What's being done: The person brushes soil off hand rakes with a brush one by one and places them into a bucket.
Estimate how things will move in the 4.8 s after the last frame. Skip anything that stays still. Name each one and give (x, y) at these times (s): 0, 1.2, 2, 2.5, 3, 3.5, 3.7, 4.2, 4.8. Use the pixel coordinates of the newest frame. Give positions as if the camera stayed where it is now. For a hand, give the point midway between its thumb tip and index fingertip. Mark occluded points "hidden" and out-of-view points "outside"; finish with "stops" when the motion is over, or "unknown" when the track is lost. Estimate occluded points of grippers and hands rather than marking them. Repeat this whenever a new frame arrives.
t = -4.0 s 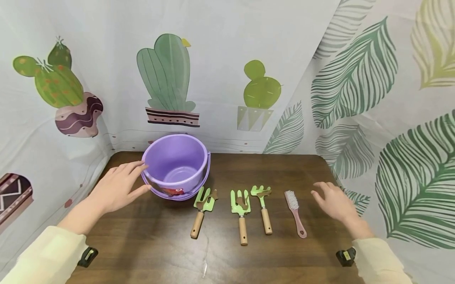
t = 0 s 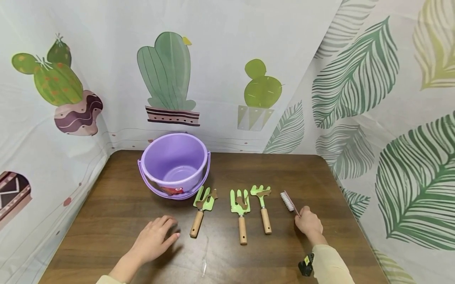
left hand: (179, 230) (181, 232) (184, 233) (190, 230) (197, 226) (199, 222) stops

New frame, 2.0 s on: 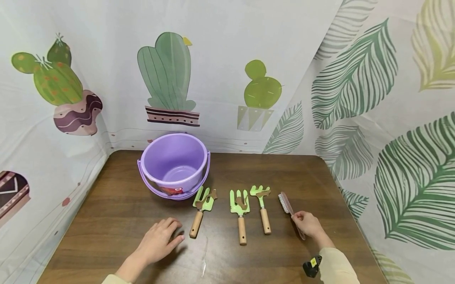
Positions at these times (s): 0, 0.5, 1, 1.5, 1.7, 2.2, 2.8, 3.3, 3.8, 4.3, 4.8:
left hand: (183, 233) (190, 230) (196, 226) (199, 222) (199, 221) (200, 221) (199, 221) (196, 219) (195, 220) (193, 220) (190, 219)

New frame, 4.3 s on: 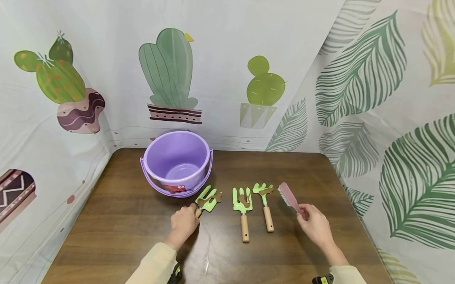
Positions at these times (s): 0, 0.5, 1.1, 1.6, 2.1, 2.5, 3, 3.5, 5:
pink scrub brush: (297, 207) (295, 206) (290, 205) (283, 203) (268, 203) (253, 206) (241, 209) (233, 212) (241, 216)
green hand fork with wooden handle: (199, 209) (198, 210) (205, 209) (204, 208) (204, 211) (203, 213) stops
right hand: (301, 212) (299, 211) (294, 209) (286, 205) (270, 206) (256, 208) (244, 210) (236, 213) (245, 218)

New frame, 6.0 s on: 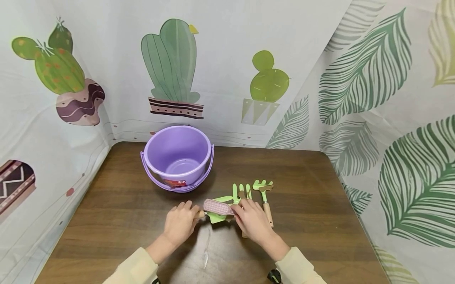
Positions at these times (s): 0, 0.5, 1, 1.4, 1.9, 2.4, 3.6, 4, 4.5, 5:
pink scrub brush: (232, 211) (234, 210) (242, 210) (237, 209) (228, 213) (238, 212) (232, 211) (240, 213) (245, 215) (239, 213)
green hand fork with wooden handle: (203, 213) (200, 212) (198, 213) (199, 214) (199, 214) (196, 213) (195, 214) (191, 214) stops
left hand: (197, 216) (194, 217) (192, 217) (192, 218) (191, 218) (190, 218) (189, 219) (184, 220) stops
right hand: (235, 212) (237, 212) (245, 212) (242, 211) (231, 215) (243, 214) (237, 213) (244, 215) (249, 216) (243, 214)

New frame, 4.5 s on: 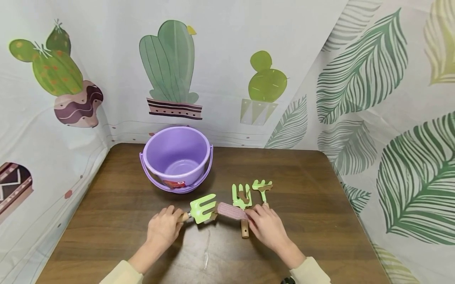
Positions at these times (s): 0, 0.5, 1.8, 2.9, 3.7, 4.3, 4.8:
pink scrub brush: (245, 215) (239, 213) (239, 214) (237, 217) (242, 219) (234, 222) (244, 217)
right hand: (249, 216) (242, 214) (242, 217) (241, 219) (245, 220) (238, 223) (247, 218)

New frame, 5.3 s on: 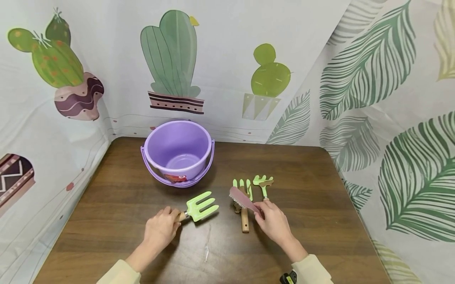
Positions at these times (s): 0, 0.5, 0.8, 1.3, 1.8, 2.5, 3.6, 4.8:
green hand fork with wooden handle: (185, 215) (187, 215) (187, 214) (189, 216) (191, 216) (193, 216) stops
left hand: (179, 221) (181, 222) (180, 221) (184, 219) (188, 221) (191, 220) (193, 223) (194, 222)

